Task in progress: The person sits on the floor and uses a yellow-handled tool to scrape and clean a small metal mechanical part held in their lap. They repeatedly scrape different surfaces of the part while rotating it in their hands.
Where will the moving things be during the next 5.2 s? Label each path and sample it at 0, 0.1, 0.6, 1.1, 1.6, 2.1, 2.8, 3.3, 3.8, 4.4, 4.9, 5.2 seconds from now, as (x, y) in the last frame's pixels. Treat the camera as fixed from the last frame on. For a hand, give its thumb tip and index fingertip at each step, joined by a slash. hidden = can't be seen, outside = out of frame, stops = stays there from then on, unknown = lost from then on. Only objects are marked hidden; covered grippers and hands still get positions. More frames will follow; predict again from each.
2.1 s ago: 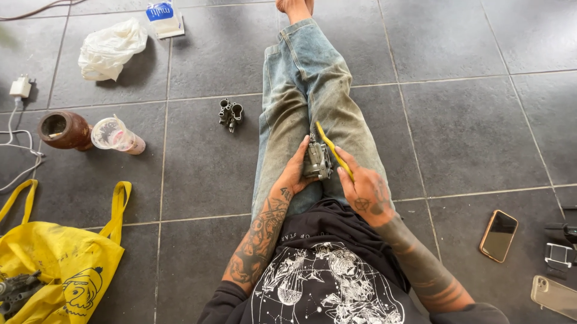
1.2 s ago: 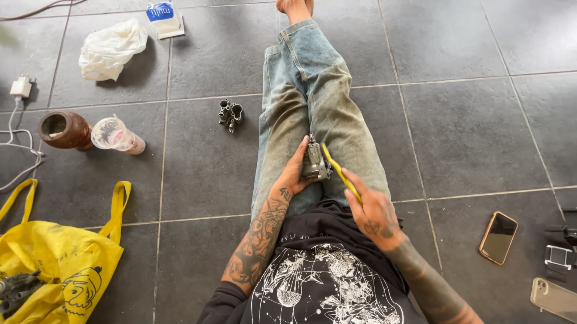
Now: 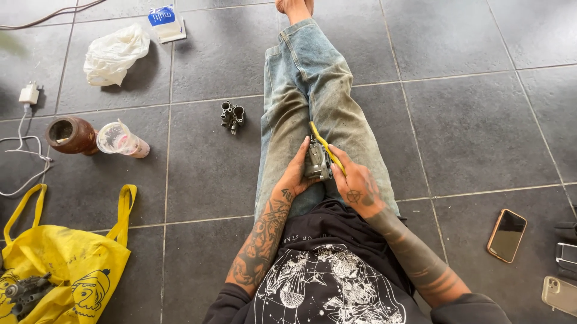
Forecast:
yellow-handled brush: (328, 148) (332, 152) (332, 158) (345, 182) (333, 154) (341, 175) (344, 182) (337, 159) (333, 164) (342, 180) (338, 162) (339, 178)
right hand: (335, 167)/(329, 147) (340, 173)/(333, 152) (341, 178)/(332, 158) (355, 203)/(347, 183) (341, 171)/(333, 152) (349, 193)/(341, 175) (355, 203)/(346, 184) (345, 176)/(337, 158) (343, 180)/(333, 162) (352, 199)/(343, 180) (349, 179)/(341, 160) (350, 198)/(342, 179)

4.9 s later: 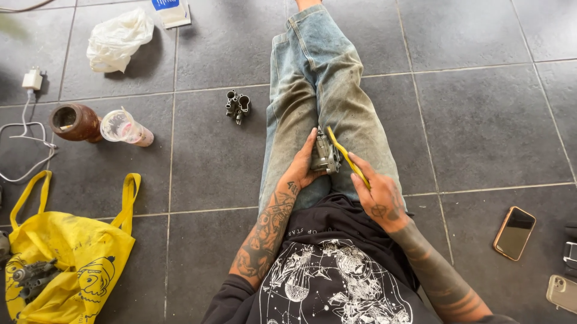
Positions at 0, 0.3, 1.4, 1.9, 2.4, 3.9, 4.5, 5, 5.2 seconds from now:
gray metal carburetor body: (325, 154) (324, 153) (327, 161) (326, 160) (326, 160) (322, 152) (317, 151) (313, 154) (310, 153)
yellow-handled brush: (347, 157) (347, 173) (342, 149) (338, 157) (341, 150) (340, 164) (335, 173) (352, 155) (339, 167)
left hand: (315, 129)/(326, 141) (316, 129)/(327, 141) (323, 136)/(337, 151) (324, 134)/(340, 149) (324, 133)/(338, 147) (315, 131)/(327, 142) (303, 134)/(332, 136) (297, 137)/(328, 135) (294, 137)/(325, 134)
right hand: (358, 174)/(350, 154) (358, 193)/(350, 173) (357, 157)/(349, 156) (351, 159)/(345, 158) (354, 154)/(348, 152) (351, 167)/(349, 164) (345, 173)/(345, 171) (360, 159)/(359, 155) (347, 169)/(349, 167)

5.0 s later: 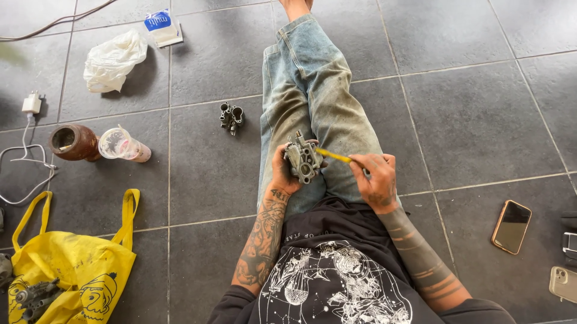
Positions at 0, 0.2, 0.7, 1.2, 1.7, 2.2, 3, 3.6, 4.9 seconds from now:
gray metal carburetor body: (304, 158) (302, 158) (301, 157) (301, 159) (305, 159) (307, 164) (313, 169) (314, 171) (318, 175)
yellow-handled brush: (341, 157) (329, 170) (328, 178) (340, 157) (324, 179) (343, 156) (329, 175) (337, 168) (342, 158)
left hand: (287, 143)/(318, 140) (285, 143)/(315, 139) (283, 145)/(312, 141) (283, 146)/(312, 141) (287, 144)/(320, 143) (297, 144)/(324, 146) (299, 141)/(330, 151) (305, 143)/(334, 155) (312, 150)/(333, 159)
right hand: (348, 160)/(348, 157) (337, 171)/(339, 169) (334, 174)/(338, 172) (348, 157)/(351, 158) (331, 177)/(336, 175) (348, 157)/(353, 158) (335, 173)/(341, 171) (341, 167)/(347, 165) (349, 157)/(353, 158)

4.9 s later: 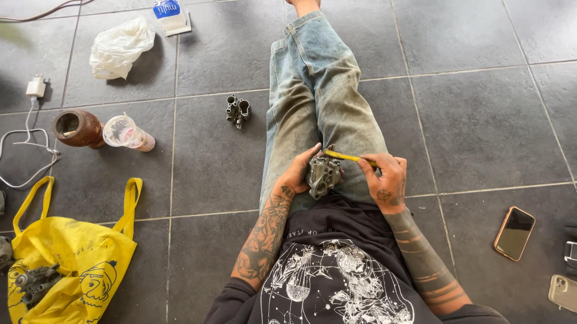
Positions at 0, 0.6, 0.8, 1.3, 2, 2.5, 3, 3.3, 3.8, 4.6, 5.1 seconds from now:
yellow-handled brush: (350, 157) (358, 152) (343, 170) (350, 165) (350, 171) (355, 168) (361, 161) (360, 161) (355, 166) (355, 169) (353, 171)
left hand: (320, 147)/(341, 157) (315, 141)/(340, 152) (311, 137)/(329, 146) (314, 137)/(331, 146) (320, 138)/(331, 156) (319, 138)/(331, 156) (319, 139)/(334, 157) (318, 140)/(336, 157) (321, 140)/(332, 156) (322, 139)/(336, 155) (322, 139)/(338, 153)
right hand: (358, 157)/(361, 157) (365, 155)/(369, 156) (348, 168)/(354, 167) (357, 165)/(364, 165) (358, 173)/(363, 170) (362, 168)/(367, 168) (369, 163)/(374, 163) (367, 163)/(373, 163) (361, 168)/(367, 166) (361, 169)/(368, 167) (359, 171)/(365, 170)

